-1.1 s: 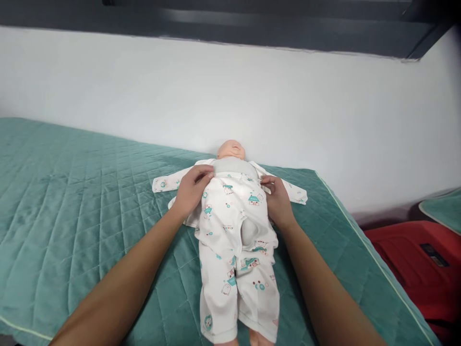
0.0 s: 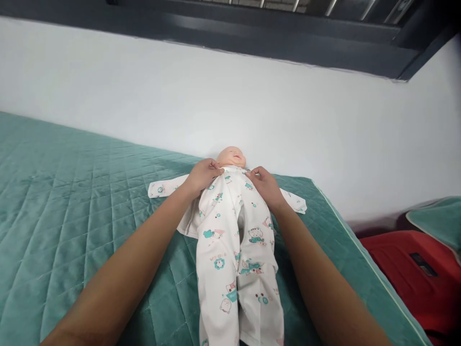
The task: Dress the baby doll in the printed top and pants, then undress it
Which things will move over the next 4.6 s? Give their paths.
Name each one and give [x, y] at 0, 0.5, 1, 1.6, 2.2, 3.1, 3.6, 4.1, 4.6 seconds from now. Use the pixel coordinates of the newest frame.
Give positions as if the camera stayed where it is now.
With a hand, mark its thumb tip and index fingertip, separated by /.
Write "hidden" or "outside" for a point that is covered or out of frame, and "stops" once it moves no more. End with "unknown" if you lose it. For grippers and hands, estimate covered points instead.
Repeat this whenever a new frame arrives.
white printed baby pants: [236, 245] [235, 244] [231, 239] [232, 239] [233, 247] [228, 246] [232, 252] [237, 257] [235, 251]
left hand: [225, 170]/[220, 171] [219, 175]/[218, 178] [212, 165]/[211, 168] [214, 177]/[224, 172] [197, 235]/[198, 226] [191, 262]/[190, 272] [229, 341]/[233, 339] outside outside/[255, 344]
right hand: [247, 172]/[251, 179] [251, 181]/[255, 188] [251, 171]/[255, 180] [251, 178]/[242, 173] [259, 216]/[254, 207] [243, 206]/[246, 206] [254, 221]/[254, 212] [258, 224]/[257, 214] [259, 225]/[258, 215]

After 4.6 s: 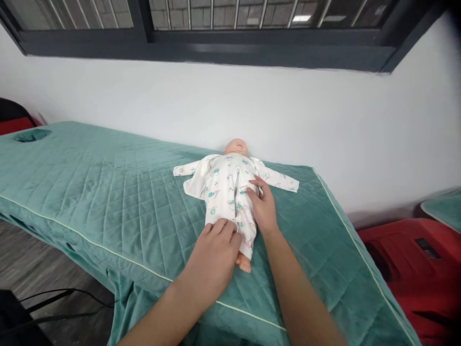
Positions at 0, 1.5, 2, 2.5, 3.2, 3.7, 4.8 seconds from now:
left hand: [235, 246]/[238, 246] [229, 254]/[235, 249] [227, 263]/[233, 260] [230, 259]/[236, 254] [207, 259]/[212, 249] [197, 265]/[202, 261] [217, 205]/[224, 200]
right hand: [249, 189]/[250, 183] [251, 266]/[250, 258] [257, 274]/[257, 273] [259, 269]/[254, 262] [230, 261]/[223, 250] [230, 268]/[219, 265] [256, 207]/[246, 202]

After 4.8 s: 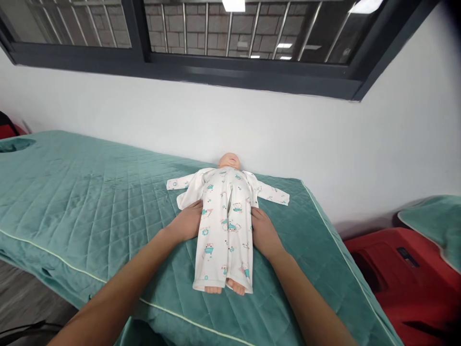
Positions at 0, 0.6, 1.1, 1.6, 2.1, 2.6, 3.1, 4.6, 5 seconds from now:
white printed baby top: [197, 185] [197, 185] [197, 185] [197, 185] [197, 185] [200, 187] [199, 187] [224, 185] [226, 189]
left hand: [211, 221]/[217, 215] [213, 216]/[219, 211] [207, 227]/[217, 223] [207, 230]/[217, 227] [202, 216]/[207, 216] [189, 205]/[183, 201] [186, 202]/[183, 204] [219, 207]/[222, 209] [213, 176]/[215, 179]
right hand: [249, 222]/[239, 217] [256, 230]/[248, 232] [258, 232]/[252, 237] [257, 234]/[253, 243] [262, 232]/[255, 236] [258, 199]/[261, 197] [268, 195]/[269, 201] [235, 174]/[237, 175] [234, 174]/[237, 174]

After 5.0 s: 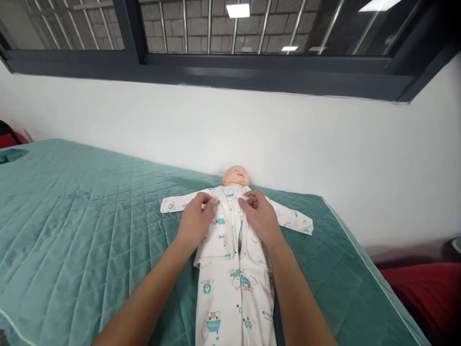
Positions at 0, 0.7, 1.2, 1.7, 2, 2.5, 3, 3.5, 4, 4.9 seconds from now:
left hand: [215, 202]/[218, 205] [234, 189]/[235, 190] [239, 186]/[239, 187] [239, 187]/[240, 187] [239, 186]/[239, 187] [239, 186]/[241, 188] [238, 188]/[243, 186] [235, 189]/[242, 190] [229, 194]/[235, 193] [239, 208]/[241, 209]
right hand: [241, 198]/[245, 197] [241, 194]/[247, 193] [245, 188]/[246, 194] [243, 187]/[239, 187] [242, 190]/[241, 188] [237, 193]/[240, 190] [236, 195]/[239, 186] [239, 193]/[240, 188] [240, 210]/[244, 202] [246, 212]/[243, 207]

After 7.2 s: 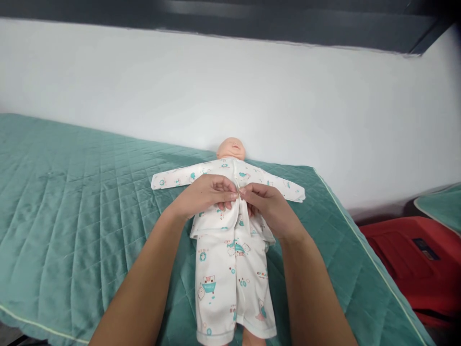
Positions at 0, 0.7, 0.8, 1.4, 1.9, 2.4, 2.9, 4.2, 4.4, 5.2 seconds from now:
white printed baby pants: [233, 271] [233, 271] [233, 271] [233, 271] [233, 271] [233, 271] [228, 255] [230, 257] [230, 257] [230, 235]
white printed baby top: [234, 188] [234, 190] [234, 189] [233, 190] [233, 191] [226, 193] [230, 196] [232, 195] [237, 212] [237, 212]
left hand: [239, 195]/[239, 196] [237, 200]/[235, 199] [237, 201]/[234, 200] [232, 203]/[234, 198] [228, 204]/[229, 196] [199, 172]/[200, 165] [194, 212]/[200, 202] [153, 197]/[156, 179] [173, 233]/[180, 216] outside
right hand: [241, 188]/[245, 206] [239, 187]/[238, 201] [240, 187]/[238, 195] [236, 198]/[237, 193] [247, 187]/[247, 188] [236, 189]/[237, 170] [246, 264]/[246, 226] [281, 212]/[291, 196] [270, 249]/[273, 224] outside

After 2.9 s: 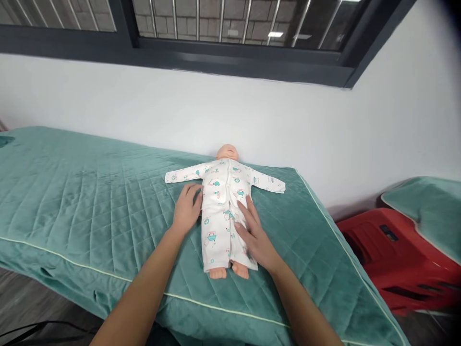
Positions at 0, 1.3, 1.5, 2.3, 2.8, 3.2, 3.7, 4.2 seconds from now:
white printed baby pants: [226, 229] [228, 233] [228, 233] [227, 212] [227, 223] [227, 223] [228, 228] [227, 232]
left hand: [201, 194]/[205, 188] [168, 187]/[170, 174] [186, 207]/[191, 196] [207, 273]/[212, 269] [228, 268]/[236, 262] [231, 269]/[240, 262] [223, 274]/[228, 275] [214, 278]/[215, 259]
right hand: [237, 223]/[238, 201] [267, 199]/[275, 187] [257, 222]/[259, 205] [247, 269]/[248, 271] [247, 272]/[243, 274] [251, 280]/[247, 269] [266, 284]/[260, 282] [260, 283]/[261, 266]

